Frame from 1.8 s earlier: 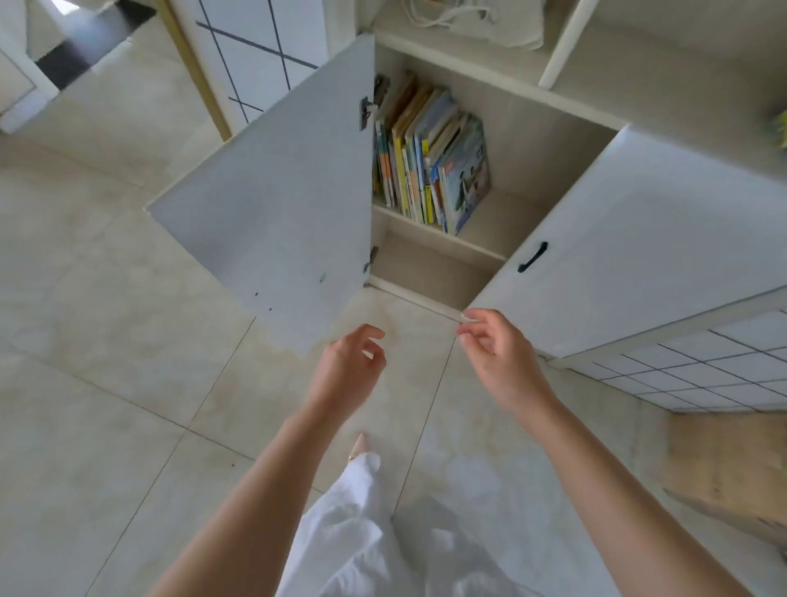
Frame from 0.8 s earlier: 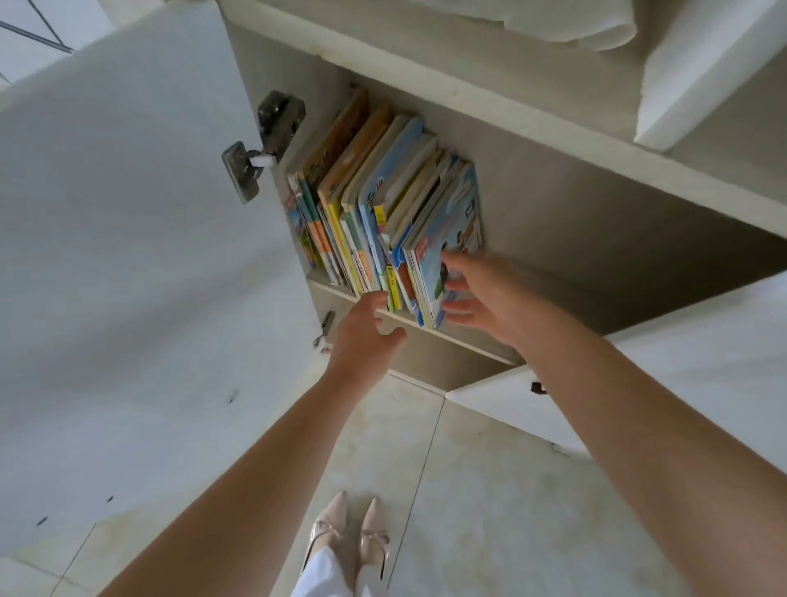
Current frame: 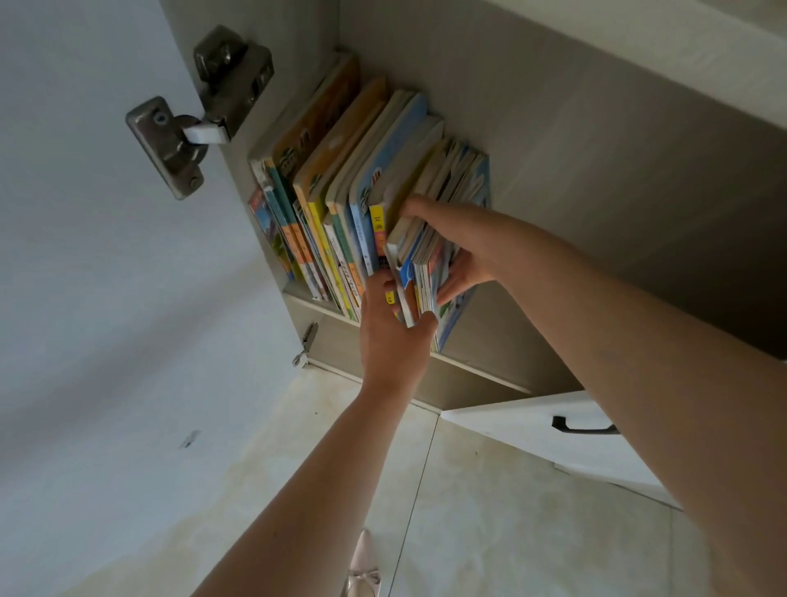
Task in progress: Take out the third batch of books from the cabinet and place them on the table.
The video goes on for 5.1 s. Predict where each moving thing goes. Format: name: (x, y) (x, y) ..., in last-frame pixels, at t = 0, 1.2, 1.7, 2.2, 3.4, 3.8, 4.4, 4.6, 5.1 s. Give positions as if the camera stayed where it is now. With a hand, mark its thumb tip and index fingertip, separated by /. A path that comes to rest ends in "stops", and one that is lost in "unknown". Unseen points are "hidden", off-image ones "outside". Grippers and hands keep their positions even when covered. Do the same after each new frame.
stack of books with blue "The Party" cover: (440, 240) (496, 257) (454, 323) (431, 346) (436, 546) outside hidden hidden hidden
left hand: (432, 314)/(404, 274) (473, 329)/(454, 298) (417, 382)/(404, 335) (400, 385)/(414, 367) (277, 585)/(279, 506) unknown
right hand: (391, 224)/(409, 244) (460, 263)/(502, 244) (525, 307)/(507, 312) (486, 351)/(476, 308) outside/(597, 484) unknown

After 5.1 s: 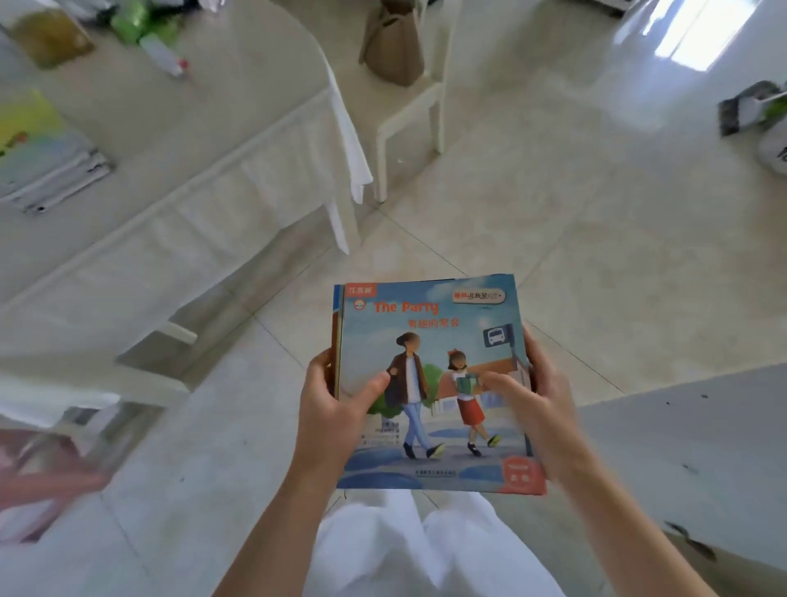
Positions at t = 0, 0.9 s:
stack of books with blue "The Party" cover: (433, 385) (129, 292)
left hand: (383, 369)/(353, 349) (90, 315)/(36, 304)
right hand: (480, 378)/(495, 322) (162, 270)/(145, 216)

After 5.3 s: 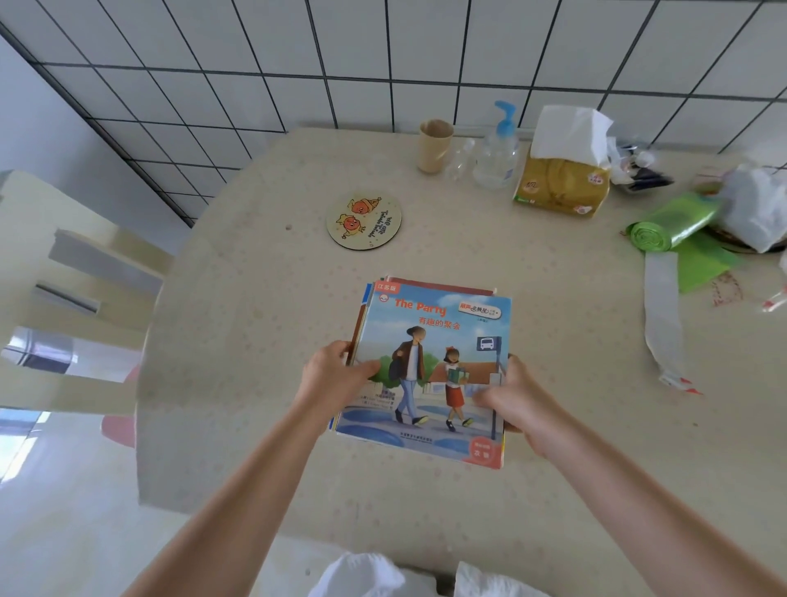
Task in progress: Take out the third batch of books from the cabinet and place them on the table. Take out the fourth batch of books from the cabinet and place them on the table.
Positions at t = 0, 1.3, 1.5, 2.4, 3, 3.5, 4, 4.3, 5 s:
stack of books with blue "The Party" cover: (427, 372) (411, 376) (411, 376) hidden hidden hidden hidden hidden hidden
left hand: (374, 356)/(361, 346) (520, 520)/(547, 504) outside unknown
right hand: (470, 394)/(478, 370) outside/(606, 572) outside unknown

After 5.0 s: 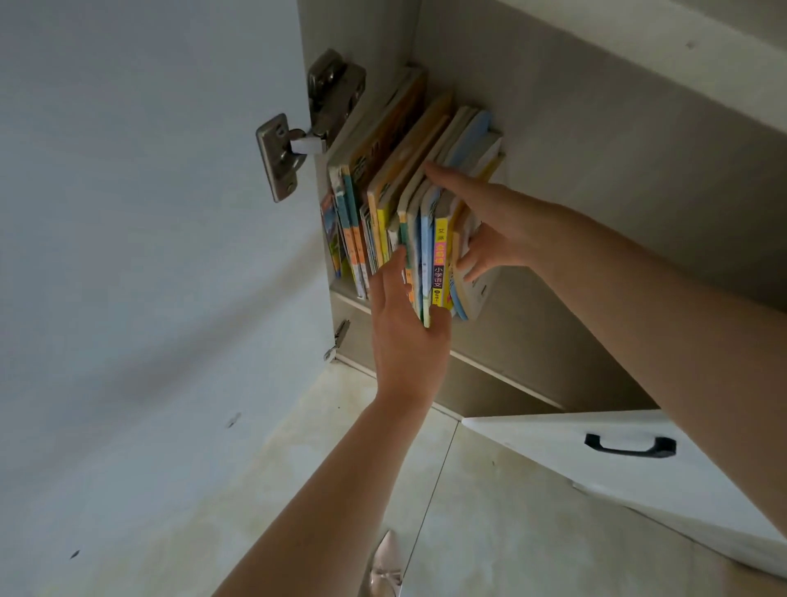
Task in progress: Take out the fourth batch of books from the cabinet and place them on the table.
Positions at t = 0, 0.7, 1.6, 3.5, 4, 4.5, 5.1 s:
stack of books with white cover showing an orange dog: (448, 215) (461, 220) (505, 233) (425, 313) (451, 462) outside outside
left hand: (433, 297)/(401, 241) (436, 307)/(399, 251) (501, 330)/(481, 266) (411, 398)/(400, 358) (390, 537)/(346, 433) unknown
right hand: (424, 174)/(452, 203) (478, 205)/(473, 221) (539, 233)/(507, 242) (495, 361)/(483, 317) (563, 479)/(541, 457) unknown

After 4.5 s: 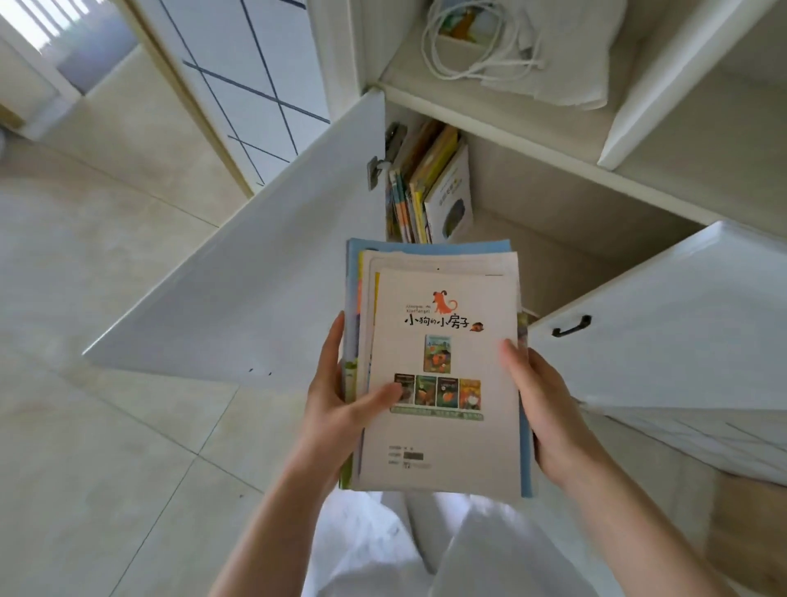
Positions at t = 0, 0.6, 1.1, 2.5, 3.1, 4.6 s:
stack of books with white cover showing an orange dog: (437, 372) (412, 482) outside hidden hidden hidden
left hand: (402, 394)/(352, 316) (399, 535)/(284, 488) outside unknown
right hand: (498, 342)/(476, 344) (437, 443)/(424, 352) outside unknown

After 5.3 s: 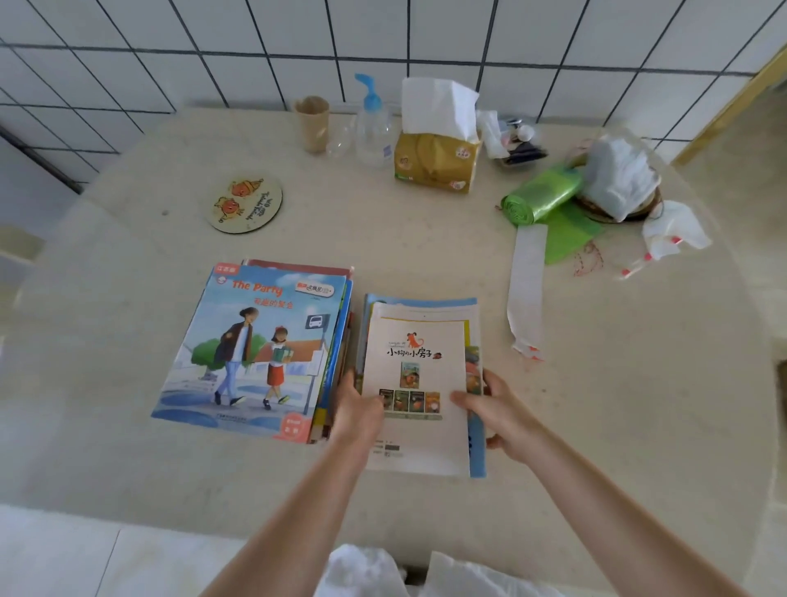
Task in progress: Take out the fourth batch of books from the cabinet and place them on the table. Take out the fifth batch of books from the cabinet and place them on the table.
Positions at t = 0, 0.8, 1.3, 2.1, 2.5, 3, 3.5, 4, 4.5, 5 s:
stack of books with white cover showing an orange dog: (419, 385) (415, 384) (402, 388) (402, 388) (402, 388) hidden hidden hidden hidden hidden
left hand: (374, 402)/(350, 367) (388, 410)/(365, 369) (389, 437)/(371, 379) (361, 585)/(384, 568) outside outside unknown
right hand: (451, 396)/(462, 372) (451, 427)/(458, 387) (460, 441)/(473, 409) outside outside outside unknown

